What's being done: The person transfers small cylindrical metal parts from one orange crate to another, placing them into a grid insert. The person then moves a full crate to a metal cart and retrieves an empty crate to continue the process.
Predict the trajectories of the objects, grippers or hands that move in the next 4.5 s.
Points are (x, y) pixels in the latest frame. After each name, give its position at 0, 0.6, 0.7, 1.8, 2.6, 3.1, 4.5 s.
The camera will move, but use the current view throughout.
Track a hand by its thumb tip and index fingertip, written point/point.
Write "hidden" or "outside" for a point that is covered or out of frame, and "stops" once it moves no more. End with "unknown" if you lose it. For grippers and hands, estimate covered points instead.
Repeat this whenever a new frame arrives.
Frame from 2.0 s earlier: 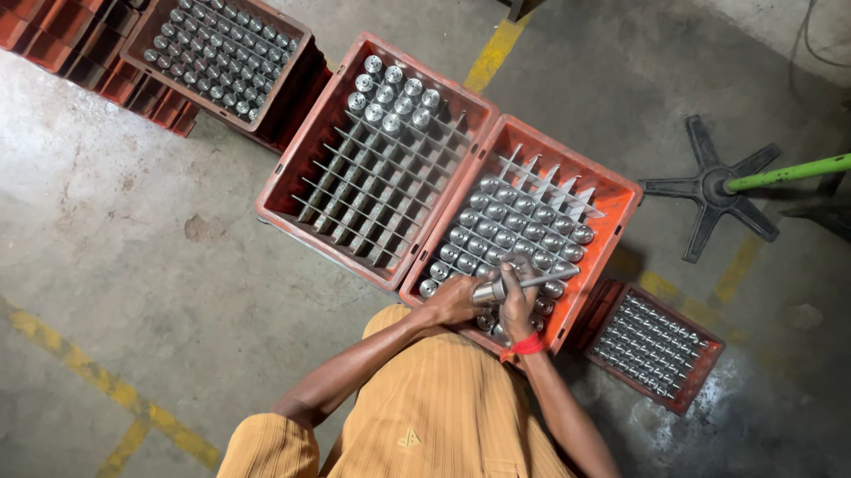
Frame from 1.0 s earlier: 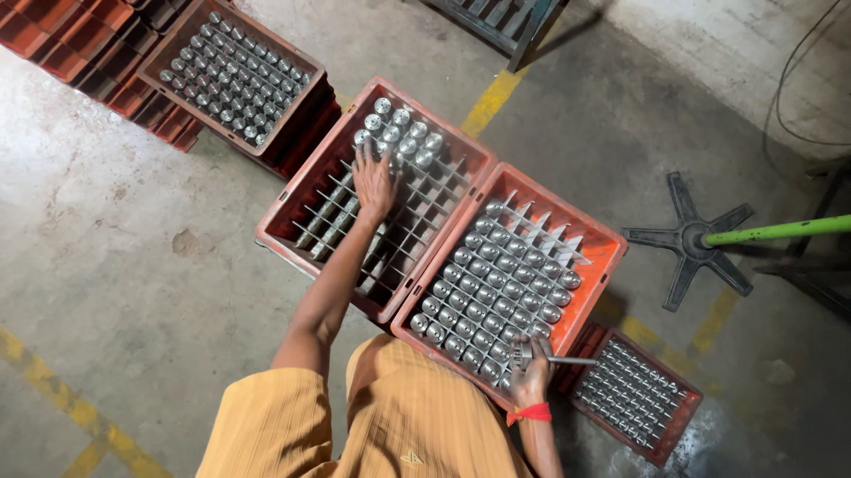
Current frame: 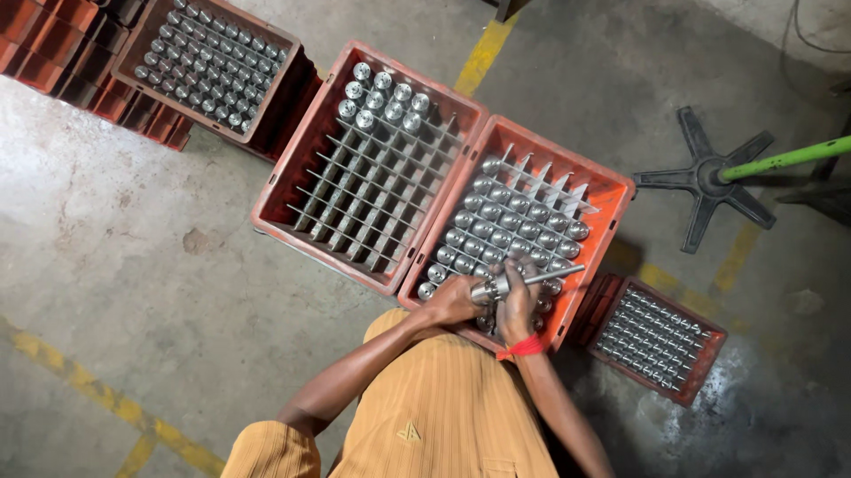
metal gauge tool with rod handle: (524, 281) (573, 287) (570, 288) (544, 319) (521, 287) (563, 291) (527, 276)
shiny metal cylinder: (484, 292) (491, 171) (499, 151) stops
shiny metal cylinder: (364, 119) (364, 119) (364, 119) (369, 152) (484, 302) (513, 180) (521, 178)
shiny metal cylinder: (347, 108) (347, 108) (347, 108) (347, 108) (347, 108) (347, 108) (482, 290)
left hand: (484, 311)/(485, 295) (487, 187)/(499, 161) (482, 163)/(502, 131) (402, 159)/(386, 144) (487, 329)/(487, 316) (501, 185)/(525, 166) (477, 305)/(479, 281)
right hand: (508, 263)/(511, 256) (569, 266)/(570, 261) (564, 266)/(566, 263) (533, 298)/(533, 291) (503, 271)/(506, 262) (558, 270)/(561, 266) (513, 259)/(515, 252)

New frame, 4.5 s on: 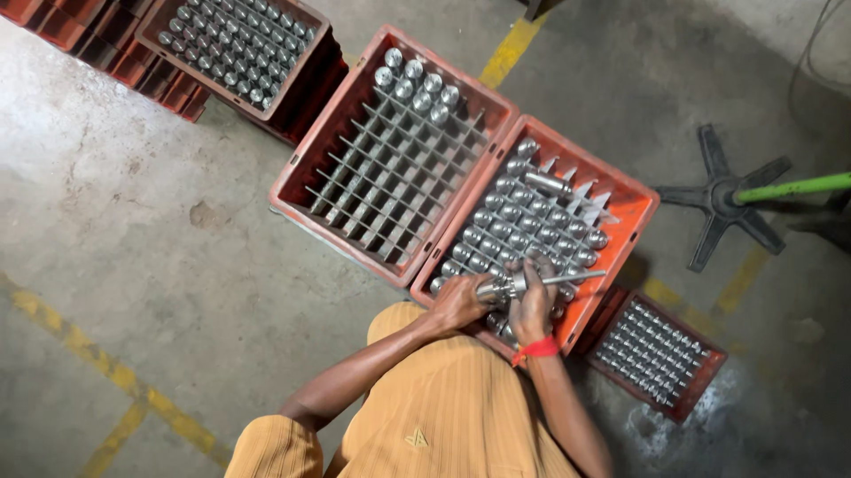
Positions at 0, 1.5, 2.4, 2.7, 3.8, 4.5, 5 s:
metal gauge tool with rod handle: (539, 281) (563, 216) (550, 307) (546, 287) (575, 321) (568, 330) (554, 296)
shiny metal cylinder: (492, 291) (544, 162) stops
shiny metal cylinder: (440, 113) (440, 113) (463, 218) (500, 299) (543, 175) (568, 202) (568, 202)
shiny metal cylinder: (422, 101) (422, 101) (422, 101) (422, 101) (422, 101) (457, 176) (480, 224)
left hand: (484, 305)/(489, 282) (446, 161)/(444, 150) (485, 236)/(476, 233) (494, 315)/(496, 297) (543, 202)/(552, 185) (425, 102)/(425, 77) (498, 243)/(486, 231)
right hand: (526, 263)/(528, 256) (550, 198)/(557, 186) (549, 288)/(541, 279) (546, 270)/(537, 257) (577, 303)/(572, 301) (571, 311)/(567, 303) (554, 275)/(547, 267)

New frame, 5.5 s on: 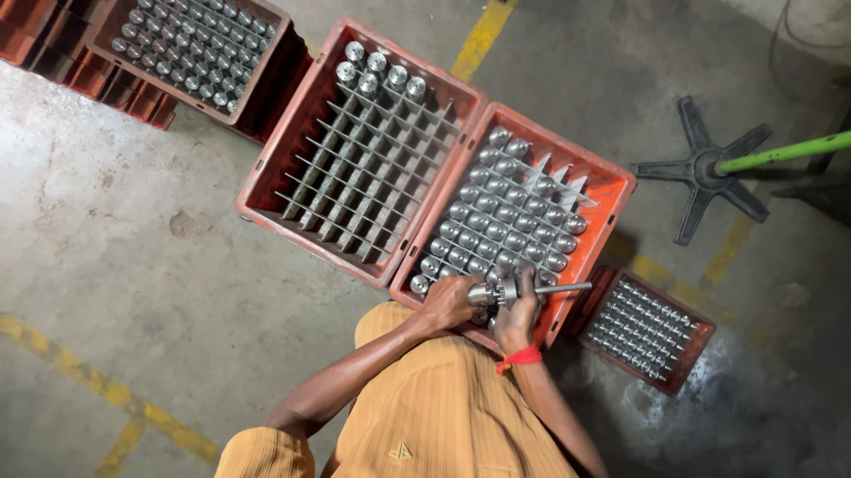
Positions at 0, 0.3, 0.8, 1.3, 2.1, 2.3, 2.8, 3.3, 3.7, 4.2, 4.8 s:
metal gauge tool with rod handle: (531, 289) (524, 294) (587, 297) (584, 313) (544, 284) (531, 284) (557, 298) (558, 309) (561, 320) (541, 321) (517, 299)
shiny metal cylinder: (484, 293) (490, 302) (517, 180) (526, 178) stops
shiny metal cylinder: (416, 88) (416, 88) (416, 88) (416, 88) (470, 265) (482, 294) (475, 275) (536, 159) stops
shiny metal cylinder: (368, 82) (368, 82) (368, 82) (368, 82) (368, 82) (368, 82) (368, 82) (368, 82) (366, 101) (362, 126) (485, 305)
left hand: (476, 308)/(482, 286) (484, 323)/(485, 304) (504, 195)/(531, 180) (425, 101)/(410, 71) (477, 277)/(472, 253) (484, 311)/(484, 295) (489, 294)/(484, 269) (503, 181)/(523, 154) (380, 97)/(364, 64) (372, 140)/(373, 106) (482, 322)/(483, 305)
right hand: (530, 267)/(520, 265) (515, 274)/(506, 272) (593, 277)/(587, 272) (610, 298)/(592, 297) (540, 268)/(527, 264) (528, 265)/(509, 272) (554, 278)/(543, 276) (562, 290)/(552, 289) (564, 295)/(550, 297) (539, 298)/(529, 297) (513, 277)/(497, 287)

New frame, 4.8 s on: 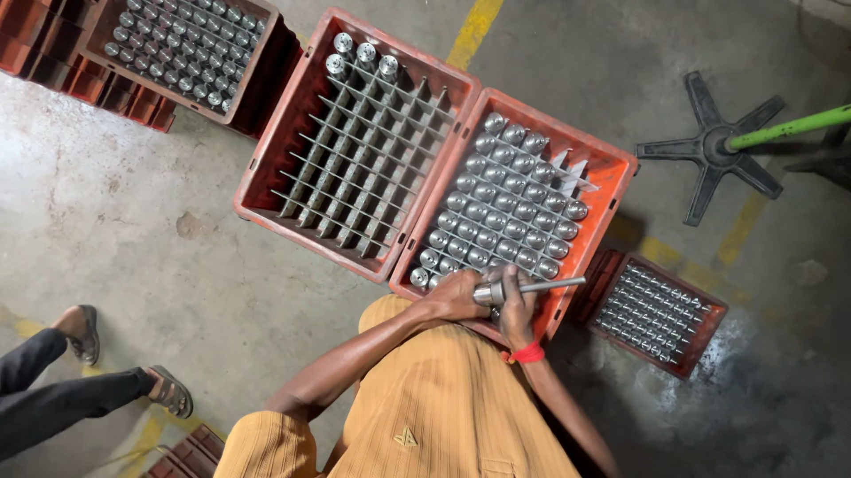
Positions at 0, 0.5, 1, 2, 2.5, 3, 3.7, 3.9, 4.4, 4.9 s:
metal gauge tool with rod handle: (520, 288) (586, 289) (567, 310) (539, 274) (522, 289) (591, 301) (583, 307) (582, 310) (540, 273) (520, 282)
shiny metal cylinder: (487, 295) (534, 174) (555, 154) stops
shiny metal cylinder: (335, 62) (335, 62) (335, 62) (468, 238) (490, 300) (565, 182) stops
shiny metal cylinder: (388, 64) (388, 64) (388, 64) (388, 64) (388, 64) (388, 64) (388, 64) (388, 64) (462, 233) (488, 293)
left hand: (485, 312)/(486, 295) (530, 191)/(533, 157) (423, 123)/(419, 111) (478, 250)/(472, 226) (490, 326)/(489, 301) (551, 197)/(567, 173) (404, 75)/(382, 45) (410, 77)/(385, 49) (472, 245)/(470, 220) (483, 317)/(484, 297)
right hand: (515, 265)/(499, 277) (590, 269)/(579, 271) (566, 287)/(560, 288) (532, 255)/(527, 254) (514, 274)/(504, 281) (598, 279)/(584, 282) (589, 287)/(577, 288) (586, 290)/(574, 292) (532, 253)/(526, 253) (510, 264)/(499, 275)

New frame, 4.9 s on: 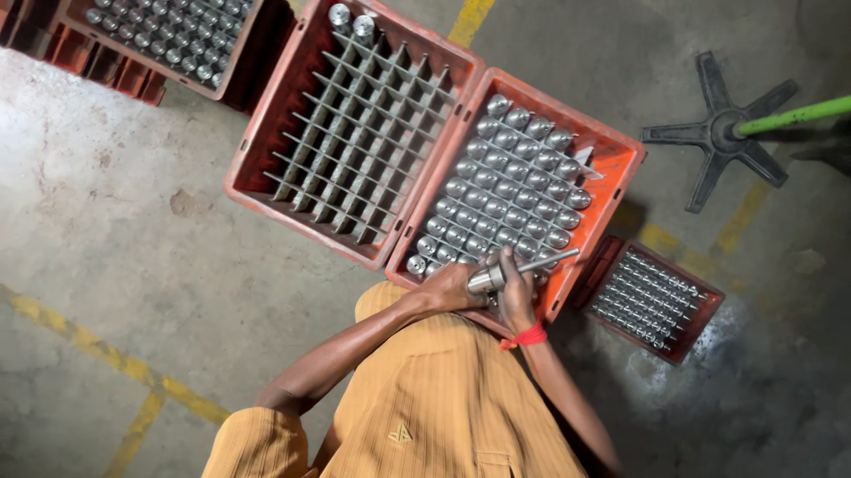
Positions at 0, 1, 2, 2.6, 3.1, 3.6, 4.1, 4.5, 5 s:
metal gauge tool with rod handle: (519, 270) (565, 294) (532, 256) (568, 282) (561, 289) (561, 294) (548, 291) (528, 247) (558, 266)
shiny metal cylinder: (485, 280) (583, 150) stops
shiny metal cylinder: (363, 25) (363, 25) (473, 258) (493, 246) (595, 180) stops
shiny metal cylinder: (339, 15) (339, 15) (339, 15) (339, 15) (339, 15) (339, 15) (329, 66) (479, 257) (483, 259)
left hand: (479, 304)/(481, 284) (399, 68)/(383, 41) (484, 274)/(477, 255) (499, 262)/(495, 227) (574, 191)/(587, 167) (349, 20)/outside (368, 79)/(346, 62) (478, 269)/(475, 246) (493, 281)/(486, 246)
right hand: (509, 250)/(497, 262) (566, 274)/(557, 273) (525, 239)/(518, 240) (571, 262)/(562, 262) (565, 271)/(558, 270) (562, 274)/(553, 274) (545, 270)/(540, 267) (522, 229)/(510, 232) (558, 245)/(549, 244)

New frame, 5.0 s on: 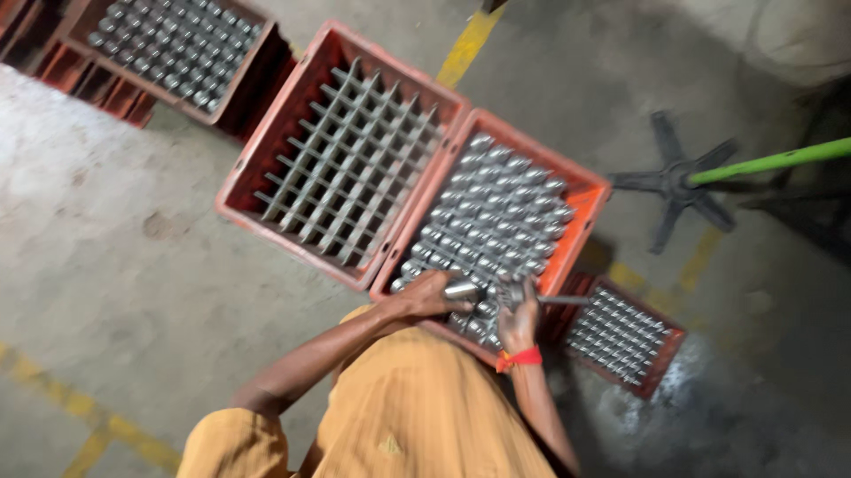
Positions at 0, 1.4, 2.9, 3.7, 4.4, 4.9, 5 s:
metal gauge tool with rod handle: (532, 297) (477, 349) (578, 332) (592, 382) (665, 385) (686, 386) (691, 387)
orange crate of metal cylinders: (489, 239) (489, 239) (509, 305) (505, 351) (601, 351) (621, 345) (619, 345)
shiny metal cylinder: (461, 288) (432, 291) hidden hidden hidden hidden hidden
left hand: (471, 309)/(465, 276) (437, 296)/(438, 276) (437, 262)/(403, 232) (424, 324)/(403, 314) (576, 312)/(550, 298) (583, 318)/(556, 302) (576, 339)/(552, 324)
right hand: (531, 278)/(523, 276) (472, 322)/(456, 341) (553, 333)/(555, 337) (563, 378)/(562, 381) (642, 372)/(645, 371) (677, 362)/(680, 373) (675, 368)/(667, 376)

